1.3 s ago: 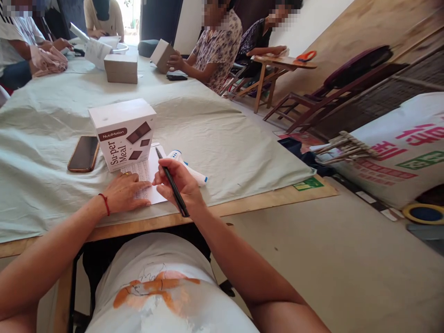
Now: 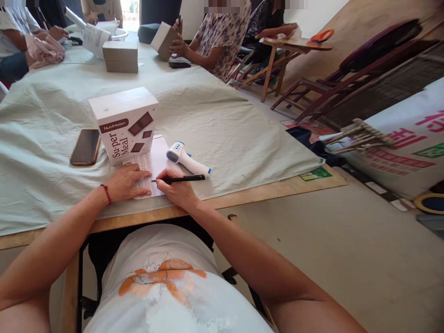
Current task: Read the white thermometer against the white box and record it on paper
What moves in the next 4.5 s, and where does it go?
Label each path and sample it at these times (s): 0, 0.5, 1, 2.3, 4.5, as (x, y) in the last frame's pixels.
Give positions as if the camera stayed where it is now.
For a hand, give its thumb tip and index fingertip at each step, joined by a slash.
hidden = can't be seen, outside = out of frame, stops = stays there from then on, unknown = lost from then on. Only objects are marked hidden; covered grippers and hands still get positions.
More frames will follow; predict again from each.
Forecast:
black pen: (180, 179) (179, 179) (179, 180) (182, 178) (164, 180)
right hand: (158, 181)/(159, 183) (158, 181)/(159, 184) (158, 182)/(159, 184) (160, 181)/(161, 183) (160, 181)/(155, 170)

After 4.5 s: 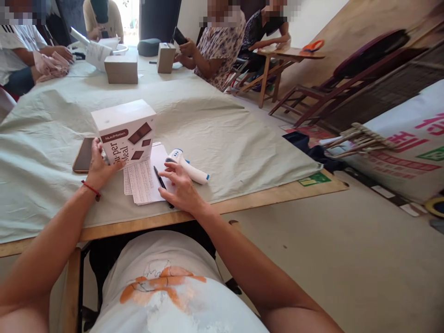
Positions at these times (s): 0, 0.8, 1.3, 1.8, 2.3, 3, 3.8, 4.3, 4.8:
white infrared thermometer: (188, 167) (188, 167) (190, 150) (163, 154) (159, 154) (180, 177) (189, 152) (176, 152) (186, 163)
right hand: (160, 187)/(155, 177) (167, 179)/(162, 179) (182, 159)/(183, 160) (154, 158)/(155, 161) (151, 161)/(155, 162) (170, 182)/(170, 180) (184, 162)/(186, 151) (172, 161)/(165, 163) (175, 184)/(171, 188)

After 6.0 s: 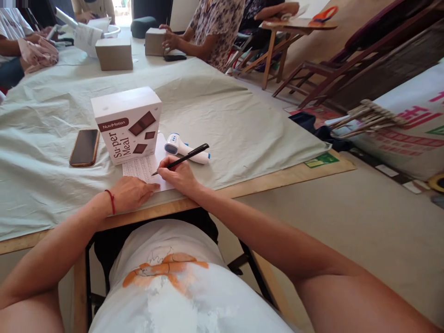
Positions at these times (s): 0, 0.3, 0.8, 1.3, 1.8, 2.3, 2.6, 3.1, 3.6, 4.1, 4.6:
black pen: (181, 159) (180, 164) (178, 167) (179, 167) (179, 167) (180, 166) (179, 167) (183, 165) (180, 166) (180, 176) (165, 174)
left hand: (150, 193)/(157, 189) (145, 190)/(149, 188) (144, 192)/(149, 187) (145, 191)/(150, 187) (145, 192)/(149, 187) (145, 191)/(149, 187) (145, 192)/(149, 187) (145, 192)/(149, 188) (145, 192)/(150, 188) (144, 192)/(147, 191) unknown
right hand: (157, 170)/(159, 171) (158, 175)/(160, 177) (156, 176)/(160, 178) (157, 177)/(161, 178) (158, 176)/(162, 178) (159, 176)/(162, 178) (159, 176)/(162, 177) (161, 175)/(163, 177) (160, 175)/(163, 177) (169, 167)/(162, 163) (156, 189)/(156, 166)

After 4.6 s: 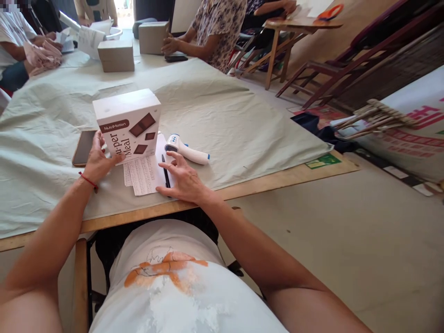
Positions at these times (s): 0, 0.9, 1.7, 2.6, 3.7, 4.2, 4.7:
white Super Meal box: (131, 132) (134, 143) (131, 140) (131, 140) (130, 141) (133, 139) (136, 131)
black pen: (166, 174) (168, 179) (168, 179) (168, 179) (168, 179) (166, 168) (182, 186)
white infrared thermometer: (187, 151) (178, 146) (157, 179) (153, 181) (174, 137) (183, 147) (183, 147)
right hand: (156, 188)/(157, 166) (176, 158)/(173, 144) (149, 183)/(151, 187) (145, 184)/(148, 185) (173, 146)/(175, 138) (163, 170)/(162, 173) (177, 173)/(174, 176)

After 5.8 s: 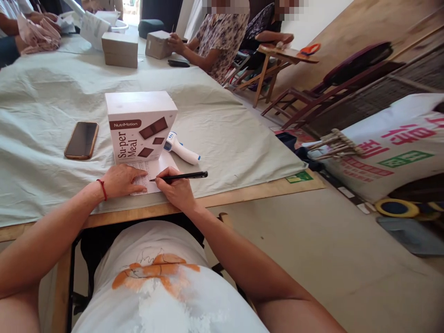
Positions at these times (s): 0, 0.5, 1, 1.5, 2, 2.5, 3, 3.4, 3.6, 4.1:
black pen: (180, 177) (178, 178) (179, 177) (180, 178) (179, 177) (179, 177) (181, 176) (187, 177) (179, 178) (170, 170)
left hand: (145, 188)/(146, 175) (146, 189)/(147, 176) (145, 189)/(146, 175) (145, 189)/(147, 175) (145, 189)/(146, 175) (145, 189)/(146, 175) (146, 189)/(146, 175) (144, 189)/(146, 176) (142, 176)/(139, 171) (130, 156)/(117, 136)
right hand: (157, 180)/(158, 183) (156, 181)/(158, 183) (157, 180)/(159, 182) (157, 181)/(159, 183) (158, 180)/(160, 182) (158, 180)/(160, 183) (160, 179)/(162, 182) (165, 171)/(162, 171) (170, 167)/(161, 163) (161, 179)/(162, 167)

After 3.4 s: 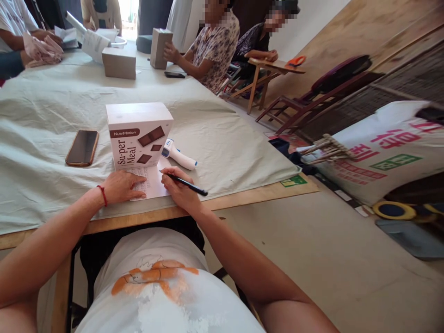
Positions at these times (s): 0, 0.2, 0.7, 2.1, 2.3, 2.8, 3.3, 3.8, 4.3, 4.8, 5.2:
white Super Meal box: (139, 136) (139, 136) (135, 134) (142, 147) (142, 149) (142, 146) (144, 145) (148, 142) (148, 141) (116, 122) (121, 125)
black pen: (185, 183) (177, 184) (168, 176) hidden hidden hidden hidden (174, 181) (174, 181) (171, 176) (175, 177)
white infrared thermometer: (179, 155) (179, 155) (179, 155) (166, 189) (165, 190) (164, 193) (201, 176) (192, 142) (175, 143) (179, 154) (179, 154)
left hand: (144, 195)/(145, 182) (142, 182)/(138, 177) (130, 162)/(117, 144) (136, 175)/(129, 158) (136, 174)/(129, 158) (135, 174)/(128, 158) (135, 173)/(127, 157) (136, 176)/(130, 158) (135, 174)/(128, 157) (114, 154)/(99, 137) (142, 187)/(141, 176)
right hand: (163, 177)/(161, 178) (169, 174)/(160, 169) (160, 185)/(160, 173) (158, 192)/(154, 195) (157, 192)/(154, 197) (157, 194)/(156, 200) (190, 180)/(185, 186) (182, 154)/(182, 155) (168, 159)/(168, 156) (165, 175)/(158, 175) (171, 177)/(159, 174)

